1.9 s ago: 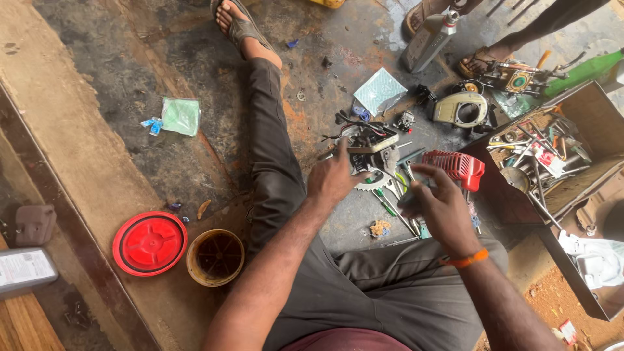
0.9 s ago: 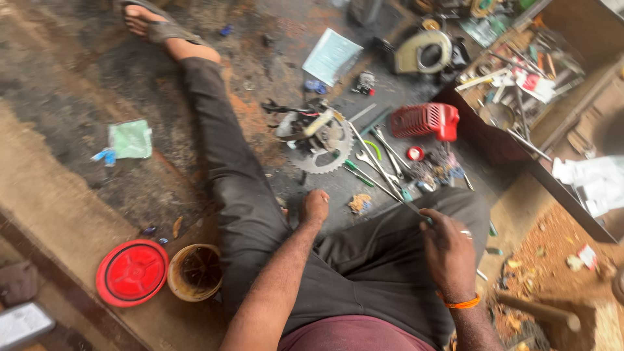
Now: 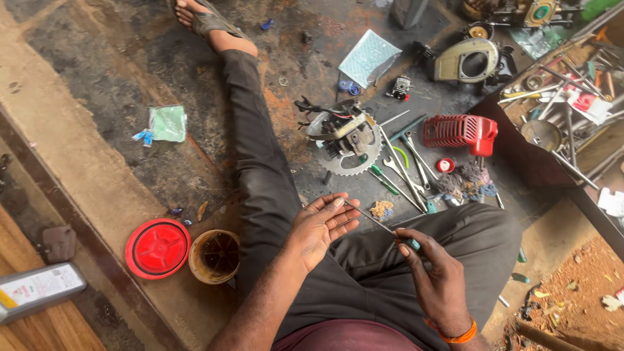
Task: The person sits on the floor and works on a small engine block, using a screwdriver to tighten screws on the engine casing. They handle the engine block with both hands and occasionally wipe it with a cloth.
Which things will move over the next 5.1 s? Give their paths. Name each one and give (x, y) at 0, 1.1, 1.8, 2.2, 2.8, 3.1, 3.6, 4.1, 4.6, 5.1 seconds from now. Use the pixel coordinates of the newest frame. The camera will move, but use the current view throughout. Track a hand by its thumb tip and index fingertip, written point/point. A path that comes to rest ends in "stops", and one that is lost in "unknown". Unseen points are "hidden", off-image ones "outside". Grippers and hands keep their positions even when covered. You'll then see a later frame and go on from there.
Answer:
green-handled screwdriver: (395, 234) (393, 241) (425, 173) (397, 138) (378, 132) (372, 131) (370, 129) (368, 127) (363, 143) (364, 145)
small metal screw: (343, 200) (345, 208) (369, 133) (363, 126) (360, 128) hidden hidden hidden hidden hidden
left hand: (337, 202)/(344, 197) (342, 201)/(346, 201) (369, 138)/(386, 138) (366, 141)/(380, 130) (363, 134)/(380, 131) (361, 136)/(378, 134) (357, 140)/(376, 138) (352, 146)/(367, 148) stops
right hand: (403, 250)/(402, 232) (403, 259)/(403, 233) (431, 192)/(434, 171) (419, 162)/(406, 132) (408, 158)/(390, 130) (400, 157)/(381, 132) (390, 157)/(371, 126) (387, 171)/(369, 134) (384, 167)/(367, 130) (389, 162)/(367, 130)

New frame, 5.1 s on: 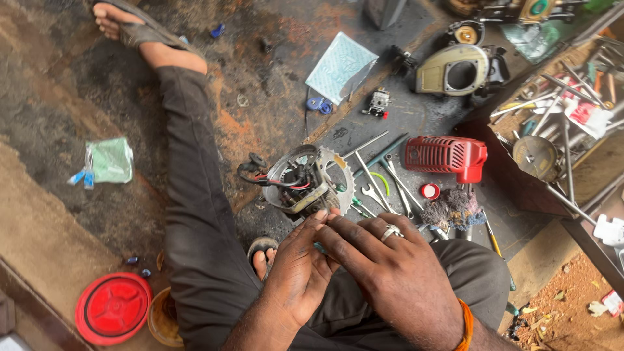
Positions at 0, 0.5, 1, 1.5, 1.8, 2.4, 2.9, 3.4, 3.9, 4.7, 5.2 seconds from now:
green-handled screwdriver: (321, 246) (325, 237) (329, 233) (346, 229) (322, 260) (340, 232) (336, 236) (328, 244) (339, 233) (342, 222) (324, 249)
left hand: (316, 217)/(334, 212) (316, 214)/(338, 211) (323, 233)/(309, 218) (338, 203)/(333, 193) (336, 199)/(332, 190) stops
right hand: (353, 264)/(323, 228) (356, 258)/(329, 218) (347, 248)/(332, 206) (319, 240)/(331, 200) (337, 271)/(309, 236) (337, 226)/(358, 175) (312, 253)/(340, 189) (334, 248)/(326, 198) (330, 223)/(349, 185) (336, 231)/(356, 186) (324, 259)/(336, 203)

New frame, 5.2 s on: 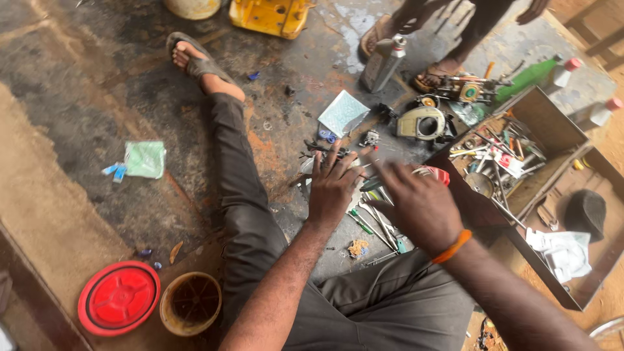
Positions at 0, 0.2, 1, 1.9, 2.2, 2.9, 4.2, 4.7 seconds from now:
right hand: (369, 194)/(384, 149) (375, 177)/(378, 163) (376, 187)/(388, 141) (375, 175)/(378, 164) (377, 177)/(379, 160) (373, 173)/(379, 153) (369, 185)/(378, 148) (370, 180)/(375, 160)

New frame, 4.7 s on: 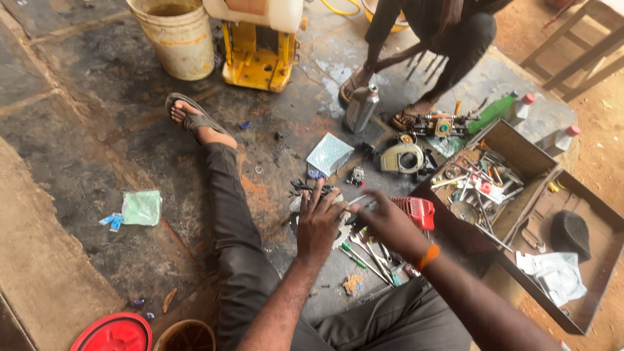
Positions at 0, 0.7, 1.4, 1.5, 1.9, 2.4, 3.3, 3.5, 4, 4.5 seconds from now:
green-handled screwdriver: (361, 218) (357, 225) (354, 214) (356, 215) (352, 218) (360, 207) (357, 214) (357, 205) (361, 209) (357, 214)
right hand: (352, 213)/(357, 194) (352, 212)/(359, 201) (352, 208)/(360, 193) (349, 224)/(364, 175) (347, 228)/(354, 181) (352, 216)/(357, 190) (350, 221)/(365, 171) (349, 217)/(354, 187) (348, 215)/(360, 184) (355, 218)/(360, 177)

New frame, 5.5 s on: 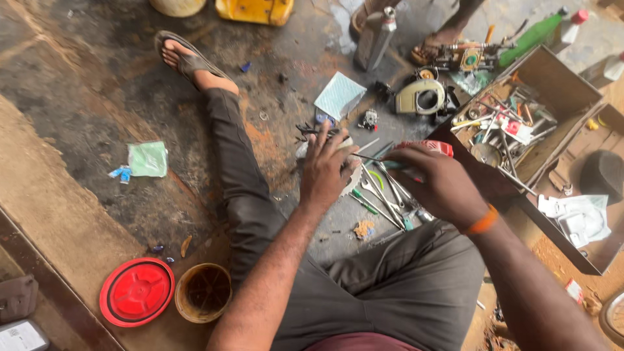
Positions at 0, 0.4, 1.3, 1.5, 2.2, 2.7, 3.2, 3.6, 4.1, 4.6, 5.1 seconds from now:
green-handled screwdriver: (388, 164) (467, 239) (471, 239) (468, 250) (377, 245) (377, 248) (385, 251) (371, 196) (356, 169) (343, 166) (339, 161)
small metal screw: hidden hidden hidden (337, 231) (331, 225) (338, 224) (341, 217) (339, 171) (337, 161) hidden hidden
left hand: (360, 165)/(355, 150) (350, 185)/(341, 172) (319, 224)/(320, 226) (336, 229)/(324, 220) (325, 218)/(333, 223) (333, 219)/(343, 222) (333, 213)/(341, 217) (334, 170)/(333, 167) (338, 178)/(332, 164) (340, 186)/(341, 192) (335, 203)/(328, 216)
right hand: (393, 177)/(388, 162) (464, 245)/(468, 233) (463, 238)/(475, 219) (458, 251)/(460, 237) (382, 257)/(375, 245) (393, 268)/(376, 250) (383, 252)/(375, 236) (379, 205)/(368, 192) (368, 181)/(362, 172) (354, 178)/(348, 170) (356, 170)/(341, 159)

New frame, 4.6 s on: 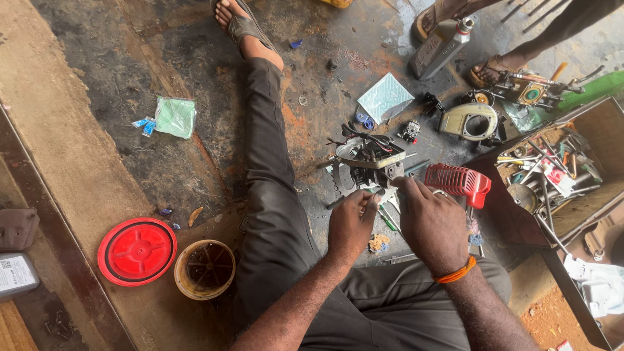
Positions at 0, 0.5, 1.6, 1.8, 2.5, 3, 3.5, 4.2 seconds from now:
green-handled screwdriver: (393, 181) (390, 174) (400, 184) (400, 192) (406, 182) (403, 185) (402, 190) (405, 185)
left hand: (378, 199)/(376, 204) (363, 212)/(352, 224) (388, 176)/(387, 165) (381, 177)/(386, 167) stops
right hand: (402, 198)/(397, 187) (405, 189)/(392, 173) (412, 200)/(398, 166) (404, 194)/(415, 147) (400, 186)/(414, 153) (404, 184)/(413, 162) (398, 198)/(416, 147) (406, 194)/(425, 153)

